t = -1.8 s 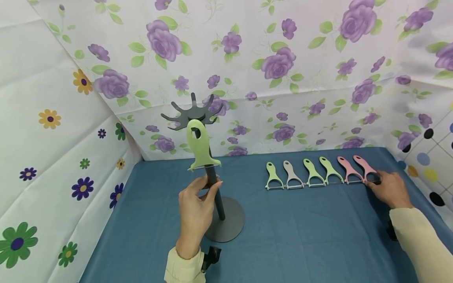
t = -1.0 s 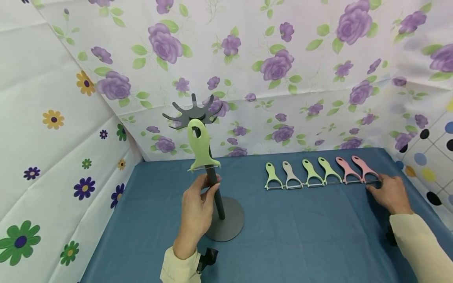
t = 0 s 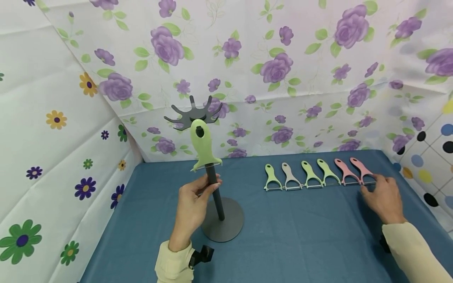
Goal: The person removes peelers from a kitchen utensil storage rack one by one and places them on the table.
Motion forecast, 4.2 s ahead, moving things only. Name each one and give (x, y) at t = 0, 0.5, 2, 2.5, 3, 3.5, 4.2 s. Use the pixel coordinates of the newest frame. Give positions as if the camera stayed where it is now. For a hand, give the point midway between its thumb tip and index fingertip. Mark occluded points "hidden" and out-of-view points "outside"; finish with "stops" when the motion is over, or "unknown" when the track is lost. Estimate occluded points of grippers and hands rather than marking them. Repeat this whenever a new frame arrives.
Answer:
right hand: (363, 181) (357, 178) (318, 162) (307, 162) (298, 160) (290, 160) (279, 161)

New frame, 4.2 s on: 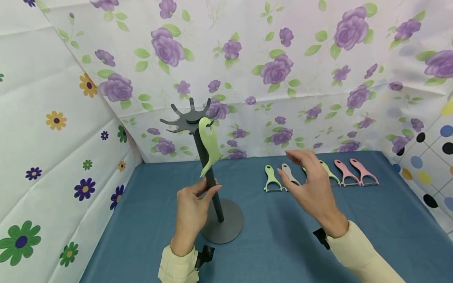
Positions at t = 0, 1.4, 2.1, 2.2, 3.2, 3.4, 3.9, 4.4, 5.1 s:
light green peeler: (210, 145) (210, 145) (210, 145) (210, 145) (210, 145) (210, 145) (210, 146) (212, 141) (233, 142)
right hand: (279, 162) (252, 163) (237, 164) (234, 165) (211, 166) (209, 165) (207, 162) (207, 158) (224, 162)

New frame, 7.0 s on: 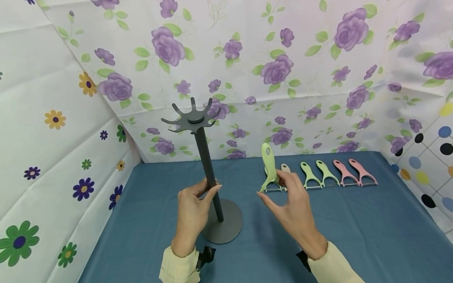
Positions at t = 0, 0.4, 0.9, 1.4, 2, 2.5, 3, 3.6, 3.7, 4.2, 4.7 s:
light green peeler: (270, 167) (273, 171) (276, 178) (279, 185) (280, 192) (279, 200) (279, 205) (278, 208) stops
right hand: (262, 182) (267, 185) (270, 190) (273, 197) (275, 204) (275, 210) (276, 214) (274, 219) stops

